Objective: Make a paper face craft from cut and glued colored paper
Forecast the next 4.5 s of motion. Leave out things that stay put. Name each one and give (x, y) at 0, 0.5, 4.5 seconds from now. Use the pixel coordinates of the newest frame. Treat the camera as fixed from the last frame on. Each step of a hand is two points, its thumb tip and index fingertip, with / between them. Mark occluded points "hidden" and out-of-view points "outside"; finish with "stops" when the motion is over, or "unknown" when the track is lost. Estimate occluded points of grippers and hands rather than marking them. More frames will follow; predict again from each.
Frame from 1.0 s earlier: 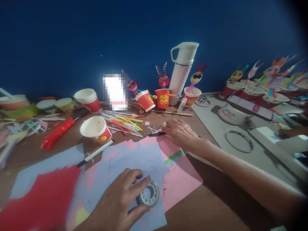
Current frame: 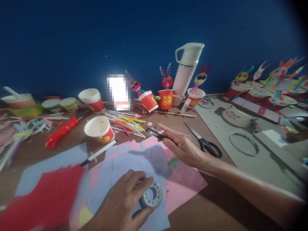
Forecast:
black gel pen: (162, 137) (161, 150) (163, 158)
clear pen cap with black clip: (151, 132) (150, 146) (108, 162)
right hand: (164, 138)/(158, 142) (161, 151)/(158, 156) (153, 166)/(156, 172)

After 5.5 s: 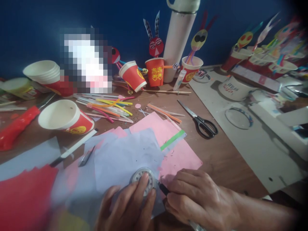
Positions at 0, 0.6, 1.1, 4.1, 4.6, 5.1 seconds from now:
black gel pen: (177, 205) (169, 204) (227, 196) (167, 194) (172, 198) (177, 201)
right hand: (173, 201)/(173, 206) (173, 210)/(172, 215) (187, 189)/(191, 197) (162, 191)/(154, 190) (165, 188)/(155, 191) (165, 188)/(155, 190)

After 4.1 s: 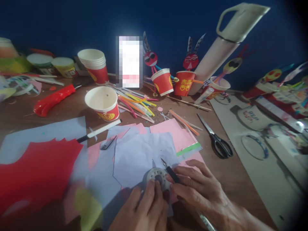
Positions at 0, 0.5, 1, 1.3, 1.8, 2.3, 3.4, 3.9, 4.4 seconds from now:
black gel pen: (187, 196) (191, 201) (195, 206) outside outside outside outside outside (220, 220)
left hand: (165, 213)/(164, 197) (155, 175)/(158, 172) (157, 174)/(158, 173) (156, 173)/(158, 174) (158, 173)/(160, 172) (159, 174)/(159, 174) (156, 172)/(157, 174) stops
right hand: (184, 191)/(172, 189) (184, 191)/(173, 191) (182, 191)/(172, 189) outside outside (138, 225)/(141, 222) outside (189, 220)/(182, 225) (199, 206)/(193, 213)

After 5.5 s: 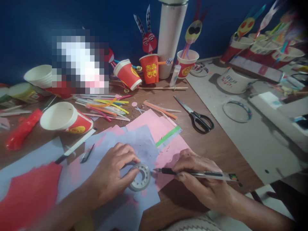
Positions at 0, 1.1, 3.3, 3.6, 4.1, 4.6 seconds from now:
small clear tape roll: (139, 177) (120, 145) (137, 117) stops
black gel pen: (193, 173) (204, 169) hidden (177, 136) (184, 121) (176, 170)
clear pen cap with black clip: (87, 154) (87, 154) (87, 154) (83, 156) (80, 163) (122, 184)
left hand: (135, 167)/(138, 167) (116, 139)/(117, 135) (58, 151)/(55, 168) (84, 157)/(84, 159) (78, 166)/(82, 163) (114, 187)/(116, 190)
right hand: (179, 170)/(176, 177) (190, 162)/(174, 161) unknown

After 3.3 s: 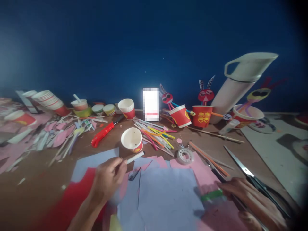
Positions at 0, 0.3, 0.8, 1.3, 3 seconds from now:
black gel pen: hidden (244, 207) (253, 191) outside (221, 200)
clear pen cap with black clip: (134, 174) (133, 171) (139, 181) (174, 228) (202, 170)
left hand: (124, 161)/(119, 174) (135, 174)/(133, 174) (140, 184)/(139, 182) (167, 227)/outside unknown

